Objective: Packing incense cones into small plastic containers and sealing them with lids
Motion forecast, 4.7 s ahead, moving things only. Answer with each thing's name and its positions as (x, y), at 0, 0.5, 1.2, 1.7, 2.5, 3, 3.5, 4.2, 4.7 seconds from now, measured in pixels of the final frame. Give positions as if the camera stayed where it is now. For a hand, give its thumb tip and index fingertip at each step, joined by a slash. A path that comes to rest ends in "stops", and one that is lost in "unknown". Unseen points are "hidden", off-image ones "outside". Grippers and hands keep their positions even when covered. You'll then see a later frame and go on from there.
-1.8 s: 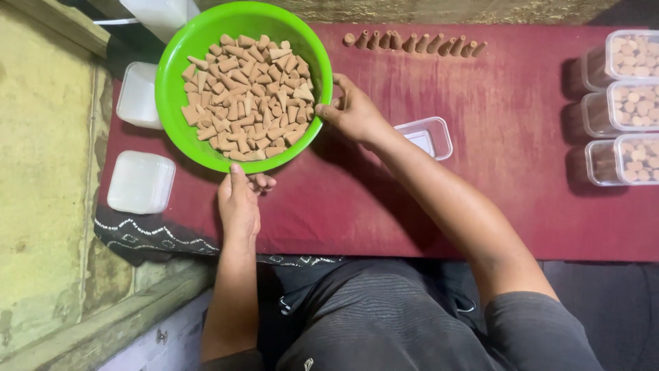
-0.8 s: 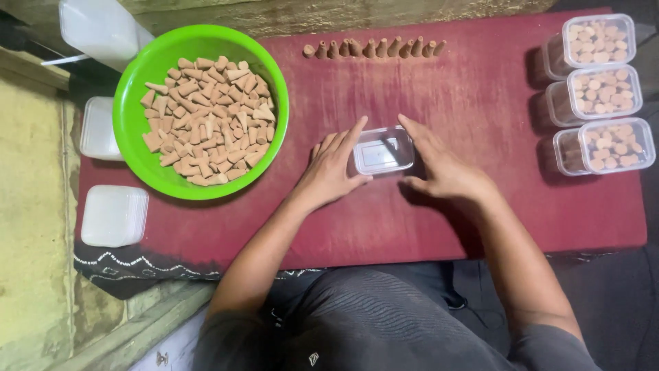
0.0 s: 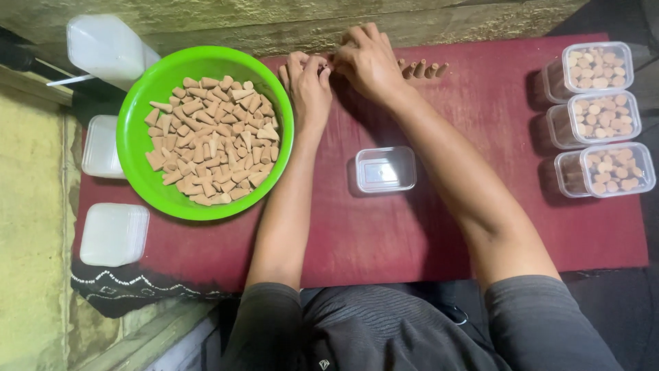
brown incense cone: (322, 68) (367, 151) (365, 161) stops
brown incense cone: (335, 64) (382, 152) (380, 162) (374, 161) stops
brown incense cone: (358, 67) (358, 67) (358, 67) (356, 68) (395, 153) (392, 157) (386, 161) stops
brown incense cone: (372, 68) (372, 68) (372, 68) (372, 68) (404, 155) (404, 157) (396, 169) stops
brown incense cone: (384, 69) (384, 69) (384, 69) (384, 69) (384, 69) (384, 69) (383, 68) (372, 163) (369, 169)
brown incense cone: (397, 67) (397, 67) (397, 67) (397, 67) (397, 67) (397, 67) (401, 67) (391, 162) (379, 171)
left hand: (326, 70)/(326, 67) (372, 157)/(368, 151) (373, 162)/(368, 150) (359, 71)/(352, 58) (394, 163)/(391, 157) (390, 168)/(392, 152) (384, 72)/(382, 53) (370, 159)/(366, 158) (366, 168)/(368, 162)
right hand: (331, 67)/(339, 62) (391, 157)/(394, 152) (390, 151)/(392, 149) (370, 60)/(375, 59) (406, 168)/(408, 158) (404, 175)/(409, 159) (408, 71)/(410, 59) (406, 164)/(406, 154) (377, 178)/(379, 175)

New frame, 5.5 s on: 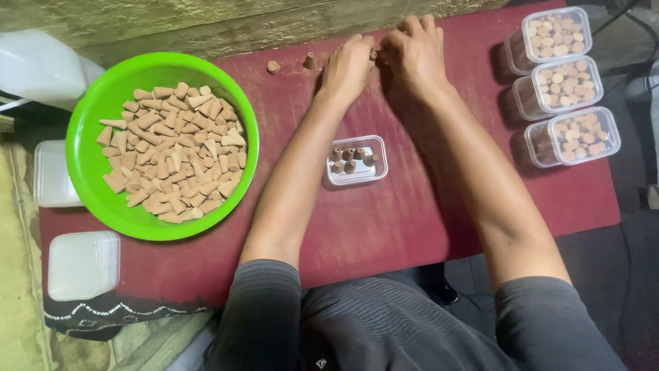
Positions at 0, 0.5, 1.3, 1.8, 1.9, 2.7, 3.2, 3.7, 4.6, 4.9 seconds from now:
brown incense cone: (373, 55) (345, 137) (345, 164) (345, 165) (340, 165) (350, 165) (353, 152) hidden hidden hidden
brown incense cone: (384, 55) (377, 151) (369, 160) (366, 157) (376, 158) (380, 166) (376, 170) stops
brown incense cone: (404, 51) (404, 51) (404, 51) (404, 51) (404, 51) (404, 51) (404, 51) (404, 51) (432, 53) (431, 75)
left hand: (365, 62)/(370, 60) (348, 149)/(344, 139) (344, 176)/(342, 176) (354, 175)/(357, 159) (349, 173)/(350, 150) (351, 179)/(352, 164) (352, 152)/(354, 149) (376, 163)/(371, 161) (373, 165)/(372, 161) (379, 161)/(368, 155)
right hand: (387, 51)/(387, 46) (387, 151)/(388, 145) (375, 165)/(375, 158) (367, 164)/(362, 150) (384, 167)/(383, 147) (381, 179)/(380, 161) (402, 83)/(394, 69) (426, 71)/(417, 60) (431, 60)/(430, 50) (431, 79)/(433, 72)

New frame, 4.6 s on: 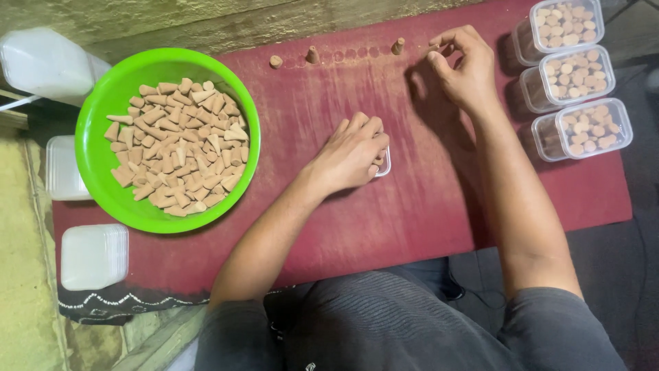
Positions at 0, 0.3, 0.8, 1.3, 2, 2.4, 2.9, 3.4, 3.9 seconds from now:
brown incense cone: hidden hidden (366, 149) (352, 148) (346, 145) (317, 124) stops
brown incense cone: (397, 46) (397, 46) (397, 46) (397, 46) (397, 46) (397, 46) (396, 60) (388, 131) (378, 142)
brown incense cone: (435, 48) (433, 71) (394, 157) (366, 166) (361, 168) stops
left hand: (375, 162)/(373, 158) (380, 158)/(370, 152) (367, 159)/(358, 149) (353, 160)/(347, 151) (344, 159)/(344, 139) (313, 136)/(311, 115) (314, 135)/(315, 115) (315, 132)/(316, 114) (319, 133)/(321, 117)
right hand: (434, 55)/(433, 45) (433, 75)/(435, 68) (400, 155)/(396, 149) (379, 173)/(378, 167) (393, 161)/(383, 150) (327, 53)/(318, 29) (404, 57)/(406, 53) (393, 137)/(383, 123) (381, 150)/(382, 139)

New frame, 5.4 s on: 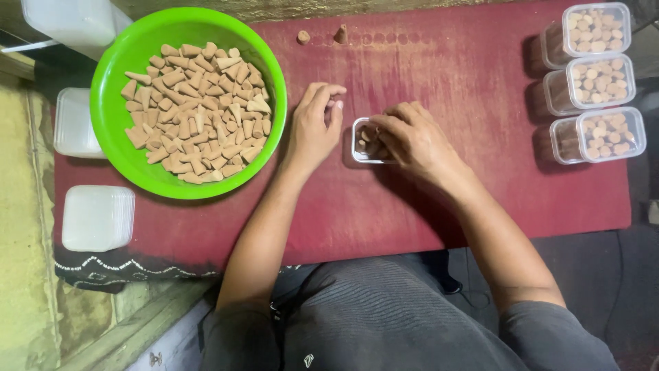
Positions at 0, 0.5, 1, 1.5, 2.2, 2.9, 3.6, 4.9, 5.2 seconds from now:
brown incense cone: (303, 37) (319, 55) (336, 74) (373, 152) (367, 154) hidden hidden hidden hidden
brown incense cone: (341, 35) (340, 37) (389, 56) (400, 129) (392, 141) hidden hidden hidden hidden
brown incense cone: hidden hidden hidden hidden hidden hidden (182, 153) (372, 153) (370, 153)
brown incense cone: hidden hidden hidden hidden hidden hidden (215, 123) (383, 154) (386, 153)
left hand: (338, 103)/(344, 93) (314, 49)/(306, 19) (342, 76)/(345, 62) (371, 160)/(365, 158) (339, 166)/(340, 167) (212, 175)/(215, 153) (204, 147)/(201, 142) (371, 158)/(377, 145) (370, 165)/(365, 161)
right hand: (380, 137)/(371, 120) (351, 38)/(338, 14) (397, 62)/(386, 47) (400, 136)/(401, 123) (393, 148)/(398, 141) (302, 131)/(310, 129) (241, 112)/(230, 111) (381, 162)/(381, 155) (392, 161)/(387, 152)

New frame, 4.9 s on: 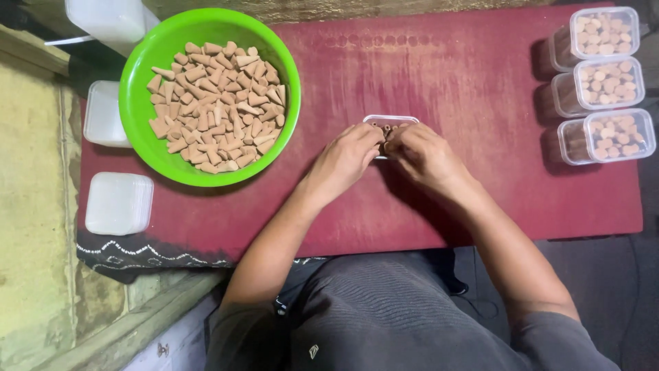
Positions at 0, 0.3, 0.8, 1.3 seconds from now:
brown incense cone: (379, 145) (377, 145) (360, 151) hidden
brown incense cone: (390, 146) (393, 146) (373, 154) hidden
left hand: (378, 152)/(385, 139) (377, 158)/(372, 154) (231, 138)/(225, 130) (251, 123)/(248, 111)
right hand: (388, 156)/(388, 148) (398, 155)/(394, 146) (314, 115)/(316, 113) (254, 91)/(256, 93)

